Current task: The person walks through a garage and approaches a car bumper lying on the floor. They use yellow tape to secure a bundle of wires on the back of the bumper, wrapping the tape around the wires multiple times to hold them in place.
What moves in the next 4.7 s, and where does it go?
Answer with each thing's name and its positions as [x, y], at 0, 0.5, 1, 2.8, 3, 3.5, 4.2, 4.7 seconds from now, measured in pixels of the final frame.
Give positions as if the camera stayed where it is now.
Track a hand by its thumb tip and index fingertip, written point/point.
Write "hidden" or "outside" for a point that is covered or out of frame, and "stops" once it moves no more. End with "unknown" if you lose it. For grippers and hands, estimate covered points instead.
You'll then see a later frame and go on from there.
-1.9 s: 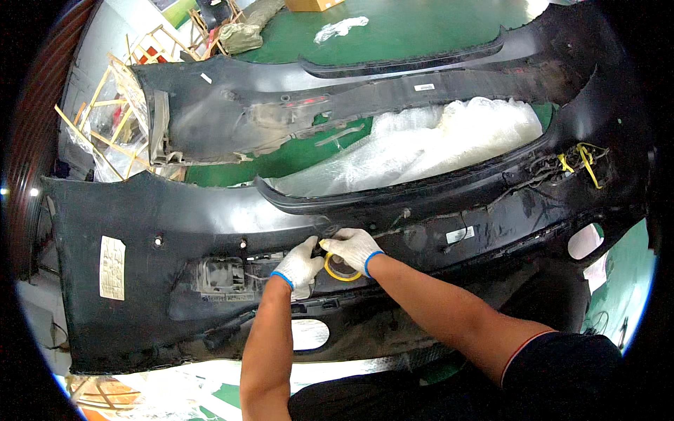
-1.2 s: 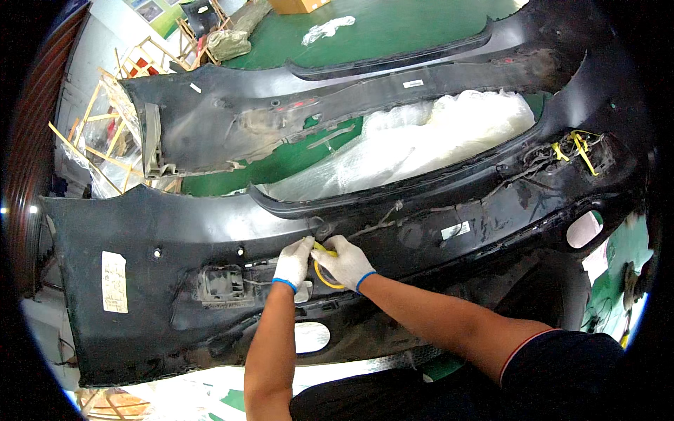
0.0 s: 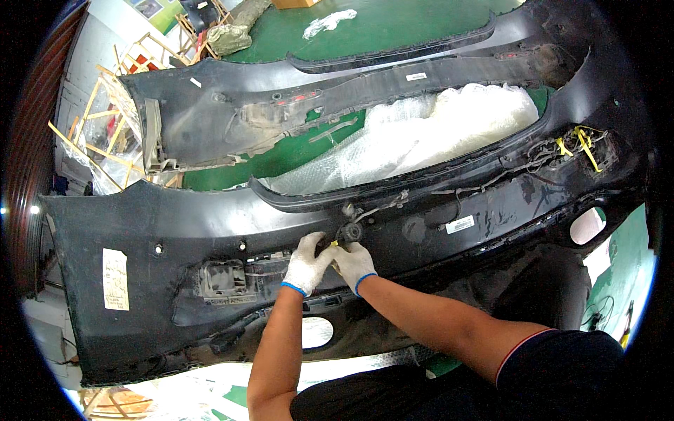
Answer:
yellow tape roll: [337, 258] [337, 265] [335, 268] [337, 267] [337, 268] [334, 274] [329, 284] [330, 282]
black wire bundle: [345, 232] [348, 231] [345, 233] [342, 234] [341, 236] [339, 246] [353, 278] [347, 263]
left hand: [333, 249]/[320, 234] [325, 249]/[318, 234] [318, 252]/[317, 236] [326, 259]/[320, 255] [326, 257]/[322, 256] [316, 249]/[315, 246] [327, 263]/[327, 266] [329, 267]/[324, 271]
right hand: [333, 247]/[336, 252] [332, 246]/[332, 247] [327, 248]/[327, 248] [322, 246]/[324, 255] [326, 242]/[325, 256] [325, 256]/[323, 250] [334, 268]/[339, 274] [328, 261]/[343, 262]

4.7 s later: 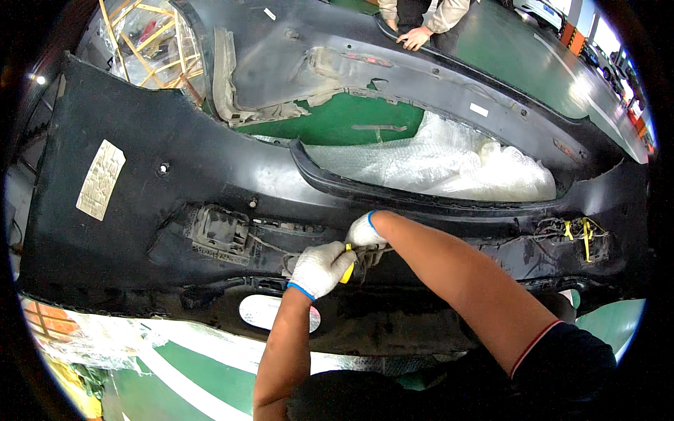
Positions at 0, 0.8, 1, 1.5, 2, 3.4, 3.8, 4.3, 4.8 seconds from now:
yellow tape roll: [347, 269] [352, 279] [349, 273] [351, 230] [341, 224] [348, 269] [347, 275] [358, 241] [382, 259]
black wire bundle: [363, 256] [340, 244] [356, 242] [356, 248] [357, 246] [362, 237] [369, 233] [357, 205] [360, 215]
left hand: [352, 254]/[342, 256] [340, 236]/[330, 230] [341, 234]/[338, 233] [349, 263]/[340, 252] [352, 261]/[342, 241] [366, 244]/[346, 234] [367, 243]/[353, 234] [359, 217]/[348, 201] [364, 229]/[348, 212]
right hand: [341, 247]/[353, 254] [350, 265]/[352, 272] [347, 274]/[347, 275] [344, 256]/[347, 238] [345, 266]/[349, 268] [344, 270]/[340, 274] [350, 254]/[349, 250] [364, 235]/[363, 227] [382, 242]/[384, 243]

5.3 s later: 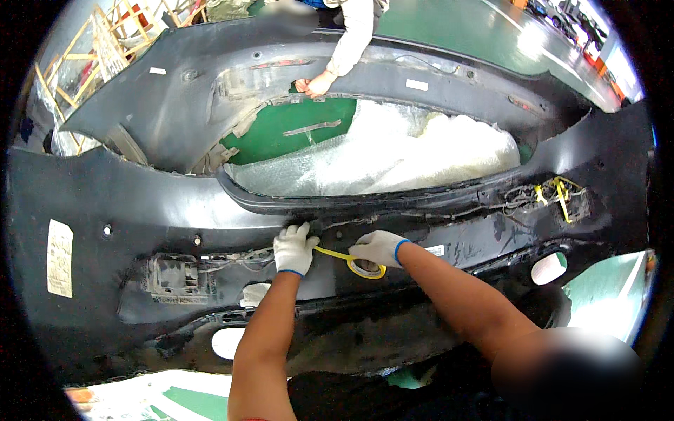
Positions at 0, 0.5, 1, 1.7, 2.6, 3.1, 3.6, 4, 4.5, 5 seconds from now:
yellow tape roll: [366, 264] [349, 217] [330, 209] [333, 195] [372, 261] [334, 266] [337, 231] [365, 234] [368, 276] [321, 252]
black wire bundle: [307, 232] [314, 219] [354, 219] [342, 217] [334, 233] [324, 238] [330, 225] [322, 237] [320, 239] [339, 236]
left hand: [316, 240]/[306, 225] [303, 226]/[299, 218] [349, 236]/[328, 223] [346, 232]/[332, 203] [333, 236]/[337, 225] [318, 246]/[308, 240] [332, 221]/[328, 214] [335, 241]/[331, 229] [353, 265]/[340, 262] [319, 244]/[308, 235]
right hand: [351, 250]/[358, 256] [353, 223]/[356, 213] [351, 225]/[348, 205] [332, 190]/[338, 171] [379, 259]/[383, 246] [333, 274]/[343, 287] [345, 224]/[353, 212] [378, 234]/[383, 223] [376, 277]/[386, 272] [344, 244]/[354, 238]

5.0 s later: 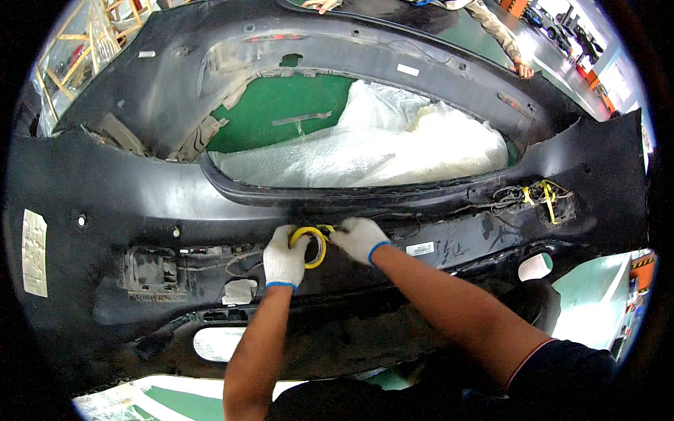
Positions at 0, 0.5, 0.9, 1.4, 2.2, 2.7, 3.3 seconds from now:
yellow tape roll: [307, 246] [320, 215] [338, 202] [362, 214] [369, 246] [381, 203] hidden
black wire bundle: [325, 229] [325, 233] [306, 233] [305, 230] [305, 232] [308, 231] [312, 230]
left hand: [305, 237]/[293, 228] [318, 217]/[297, 201] [328, 237]/[315, 231] [331, 236]/[321, 230] [330, 235]/[319, 230] [336, 234]/[326, 231] [336, 232]/[325, 229]
right hand: [332, 238]/[341, 232] [330, 211]/[325, 207] [347, 193]/[339, 186] [344, 210]/[344, 205] [351, 241]/[357, 240] [350, 219]/[354, 214] [380, 166]/[387, 165]

